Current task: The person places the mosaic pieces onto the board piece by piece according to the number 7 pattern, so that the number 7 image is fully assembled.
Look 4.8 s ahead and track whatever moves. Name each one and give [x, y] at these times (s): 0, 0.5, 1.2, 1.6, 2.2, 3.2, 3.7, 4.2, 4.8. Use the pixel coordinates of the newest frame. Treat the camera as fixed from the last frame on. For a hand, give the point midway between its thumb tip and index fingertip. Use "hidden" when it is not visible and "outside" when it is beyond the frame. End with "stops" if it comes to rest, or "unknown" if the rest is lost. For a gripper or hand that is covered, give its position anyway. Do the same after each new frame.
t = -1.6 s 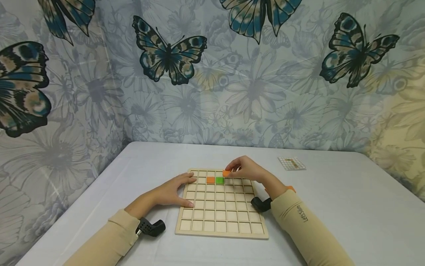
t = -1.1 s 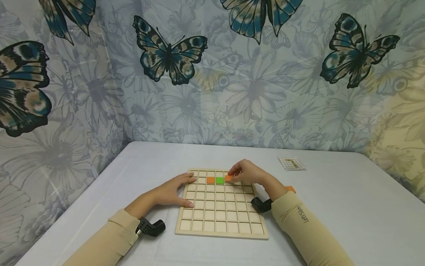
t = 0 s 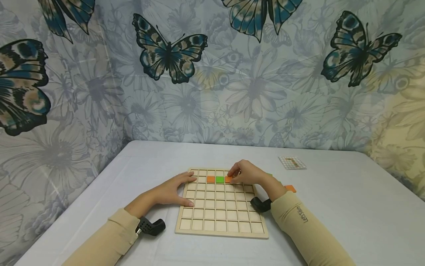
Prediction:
right hand: [235, 181] [233, 179] [249, 178] [261, 180] [273, 184] [283, 185] [286, 187] stops

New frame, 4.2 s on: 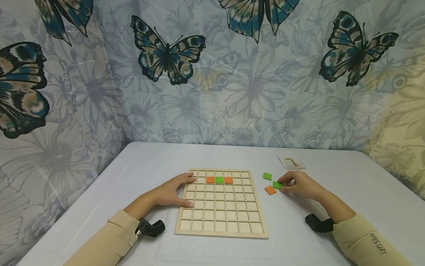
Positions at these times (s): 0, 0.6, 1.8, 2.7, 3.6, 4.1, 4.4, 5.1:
green square tile: [278, 185] [278, 186] [266, 180] [249, 175] [236, 175] [229, 177] [228, 179] [228, 183]
right hand: [286, 188] [286, 188] [274, 182] [257, 176] [244, 176] [237, 179] [235, 181] [236, 185]

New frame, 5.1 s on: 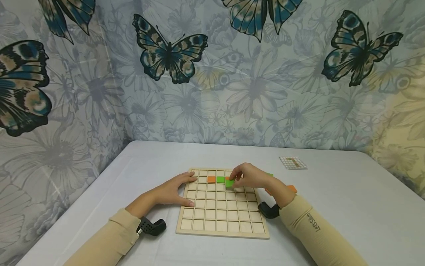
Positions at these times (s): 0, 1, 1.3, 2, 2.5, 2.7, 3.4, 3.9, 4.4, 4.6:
right hand: [237, 185] [237, 188] [240, 184] [251, 184] [266, 187] [269, 188] [275, 190] [277, 192] stops

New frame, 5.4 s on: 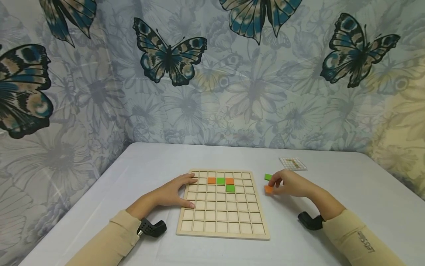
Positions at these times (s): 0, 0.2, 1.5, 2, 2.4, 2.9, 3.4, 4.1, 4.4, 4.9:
orange square tile: [269, 190] [267, 189] [242, 186] [236, 190] [233, 193] [231, 195] stops
right hand: [276, 192] [274, 191] [249, 189] [242, 193] [239, 195] [236, 197] [236, 197] [240, 188] [248, 179] [260, 173]

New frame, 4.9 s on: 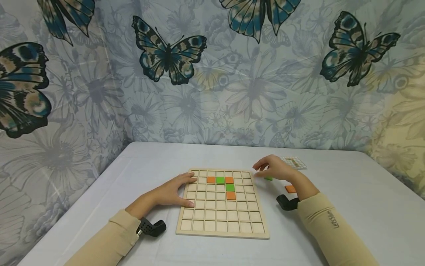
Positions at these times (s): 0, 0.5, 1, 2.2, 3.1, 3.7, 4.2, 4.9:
green square tile: [268, 178] [268, 178] [268, 178] [268, 176] [268, 176] [266, 175] [263, 177] [258, 179]
right hand: [260, 172] [267, 172] [271, 173] [275, 178] [275, 178] [273, 177] [270, 179] [265, 181]

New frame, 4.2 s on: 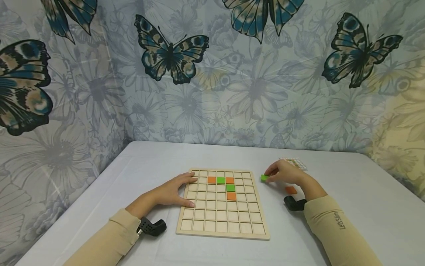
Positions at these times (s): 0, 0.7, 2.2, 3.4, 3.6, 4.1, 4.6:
green square tile: [264, 178] [259, 179] [247, 190] [236, 200] [234, 202] [232, 204] [231, 205]
right hand: [271, 180] [266, 181] [254, 191] [242, 202] [239, 203] [238, 206] [237, 207]

